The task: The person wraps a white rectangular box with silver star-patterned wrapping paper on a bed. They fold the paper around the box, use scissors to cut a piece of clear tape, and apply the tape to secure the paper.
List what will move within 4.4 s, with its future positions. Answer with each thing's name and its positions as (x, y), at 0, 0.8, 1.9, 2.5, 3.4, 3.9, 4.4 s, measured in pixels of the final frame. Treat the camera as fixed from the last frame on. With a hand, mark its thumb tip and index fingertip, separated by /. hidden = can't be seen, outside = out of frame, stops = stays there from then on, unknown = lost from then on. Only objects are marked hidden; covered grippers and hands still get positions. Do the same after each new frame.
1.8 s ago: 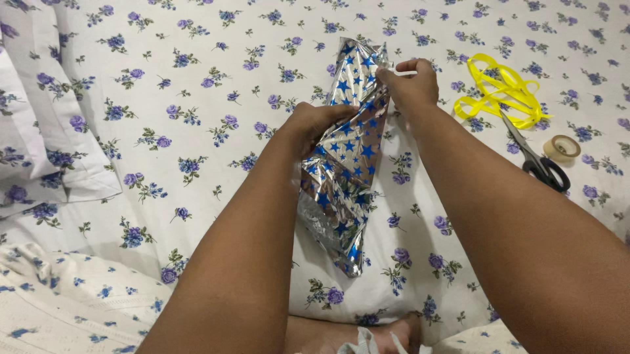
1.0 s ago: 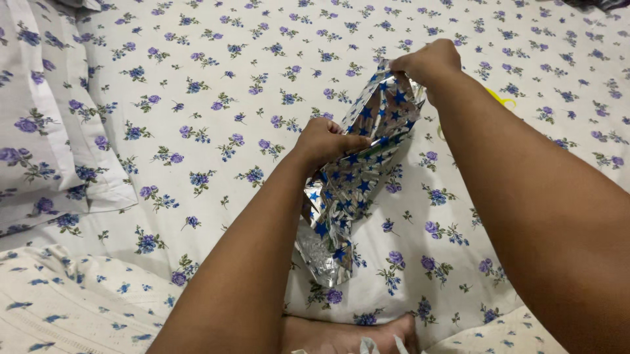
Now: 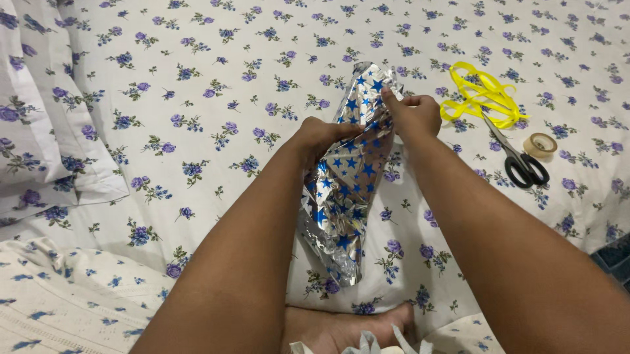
box wrapped in silver star-patterned paper: (348, 169) (350, 176) (353, 180) (361, 169) (352, 173) stops
roll of clear tape: (540, 146) (540, 146) (540, 146) (540, 146) (481, 106) (448, 83) (399, 86)
left hand: (362, 130)/(343, 144) (370, 119)/(364, 104) (373, 125)/(379, 115) (379, 92)/(380, 89) (367, 106)/(380, 105) (381, 100)/(378, 100) (387, 85)/(382, 77)
right hand: (383, 92)/(405, 106) (390, 100)/(397, 106) (388, 104)/(393, 108) (388, 98)/(392, 102) (525, 132)/(544, 130) (447, 94)/(453, 90) (408, 99)/(402, 93)

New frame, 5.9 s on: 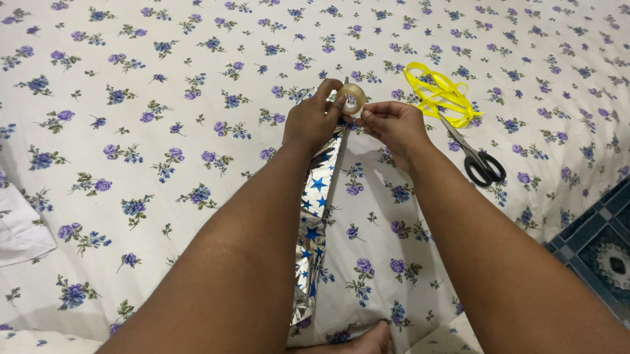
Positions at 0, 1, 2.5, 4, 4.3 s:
roll of clear tape: (350, 98) (348, 97) hidden (340, 124) (341, 123)
left hand: (343, 96)/(338, 87) (342, 93)/(339, 93) (364, 105)/(348, 106) (341, 99)/(339, 97) (336, 91)/(334, 90)
right hand: (365, 115)/(365, 110) (366, 117)/(376, 99) (365, 86)/(374, 84) (341, 112)/(360, 90) (346, 115)/(357, 98)

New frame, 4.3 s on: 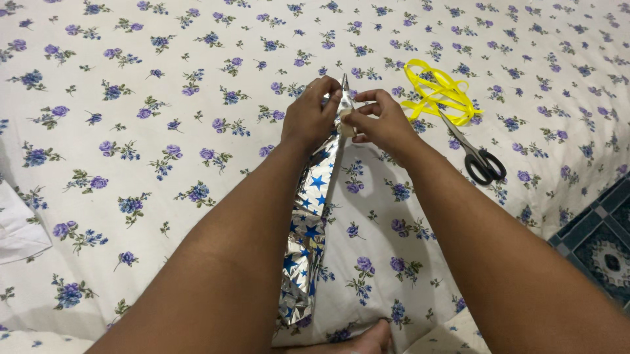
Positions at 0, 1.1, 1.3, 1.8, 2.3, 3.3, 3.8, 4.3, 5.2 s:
roll of clear tape: (345, 125) (341, 124) (341, 124) (343, 127) (345, 128) (351, 141) stops
black-handled scissors: (474, 153) (474, 153) (469, 148) (483, 124) (424, 122) (416, 122) (434, 146) stops
right hand: (348, 117)/(358, 100) (399, 116)/(412, 112) (466, 158)/(485, 156) (498, 144)/(502, 152) (435, 132)/(440, 140) (432, 133)/(444, 137) (389, 130)/(410, 112) (349, 134)/(361, 118) (357, 131)/(361, 128)

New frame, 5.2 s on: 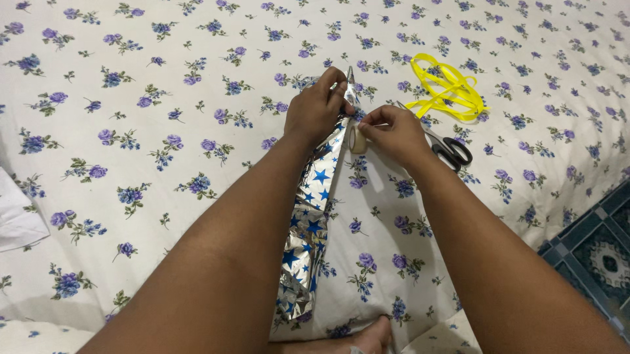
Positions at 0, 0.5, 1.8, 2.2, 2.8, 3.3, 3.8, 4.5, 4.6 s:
roll of clear tape: (357, 140) (359, 131) (341, 113) (341, 111) (363, 112) (401, 123) (406, 126) (415, 131) (416, 131)
left hand: (345, 84)/(345, 88) (345, 82)/(345, 86) (333, 78)/(330, 80) (333, 78)/(331, 81) (332, 78)/(334, 80) (333, 76)/(336, 82) (336, 74)/(339, 79) (333, 76)/(338, 66) (333, 76)/(337, 64)
right hand: (361, 128)/(366, 125) (368, 117)/(370, 117) (357, 101)/(364, 91) (357, 100)/(360, 95) (381, 99)/(384, 95) (405, 128)/(403, 112) (348, 73)/(351, 72) (354, 100)/(378, 80) (344, 107)/(377, 84)

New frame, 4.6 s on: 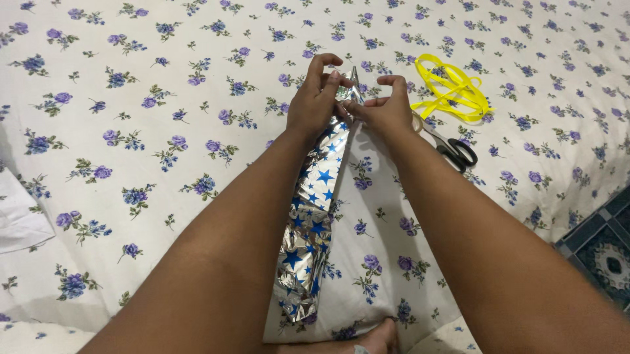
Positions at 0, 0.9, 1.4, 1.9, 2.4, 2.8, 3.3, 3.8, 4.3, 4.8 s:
left hand: (336, 75)/(340, 63) (327, 95)/(336, 92) (320, 127)/(327, 122) (333, 128)/(351, 112) (348, 123)/(354, 111) (348, 123)/(352, 112) (353, 125)/(355, 90) (352, 122)/(349, 117) (353, 123)/(350, 115) (354, 123)/(355, 115)
right hand: (347, 105)/(381, 82) (356, 106)/(394, 86) (357, 107)/(397, 89) (367, 100)/(402, 91) (376, 102)/(393, 96) (373, 110)/(371, 113) (361, 111)/(361, 108) (365, 110)/(366, 107) (359, 112)/(369, 97) (360, 116)/(389, 107)

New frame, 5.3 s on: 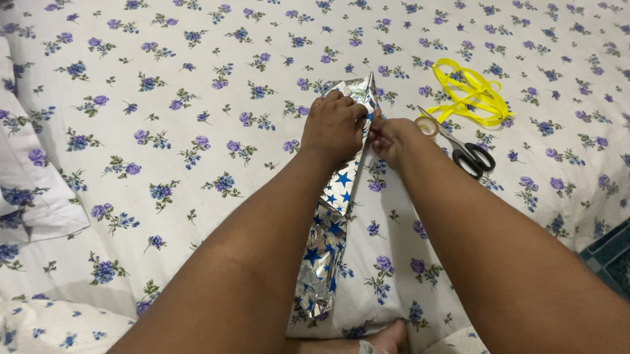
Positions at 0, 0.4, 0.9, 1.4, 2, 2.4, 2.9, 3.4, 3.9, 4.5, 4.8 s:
box wrapped in silver star-patterned paper: (337, 187) (336, 187) (336, 190) (331, 187) (323, 180) (331, 161) (351, 154) (344, 145) (348, 150) (354, 154) (356, 159)
roll of clear tape: (426, 128) (426, 128) (426, 128) (426, 128) (426, 128) (426, 128) hidden hidden hidden (419, 128) (401, 90)
left hand: (362, 121)/(361, 117) (360, 122)/(360, 119) (358, 122)/(360, 116) (361, 114)/(353, 87) (330, 128)/(307, 133) (336, 117)/(320, 127) (352, 117)/(337, 114) (316, 106)/(307, 119) (319, 111)/(303, 134) (332, 85)/(305, 103) (383, 94)/(366, 66)
right hand: (372, 111)/(380, 123) (385, 108)/(384, 101) (368, 130)/(365, 109) (378, 115)/(383, 103) (369, 108)/(365, 124) (368, 93)/(365, 101) (398, 77)/(379, 85) (398, 108)/(393, 126) (383, 114)/(391, 133) (415, 136)/(424, 128) (407, 96)/(407, 88)

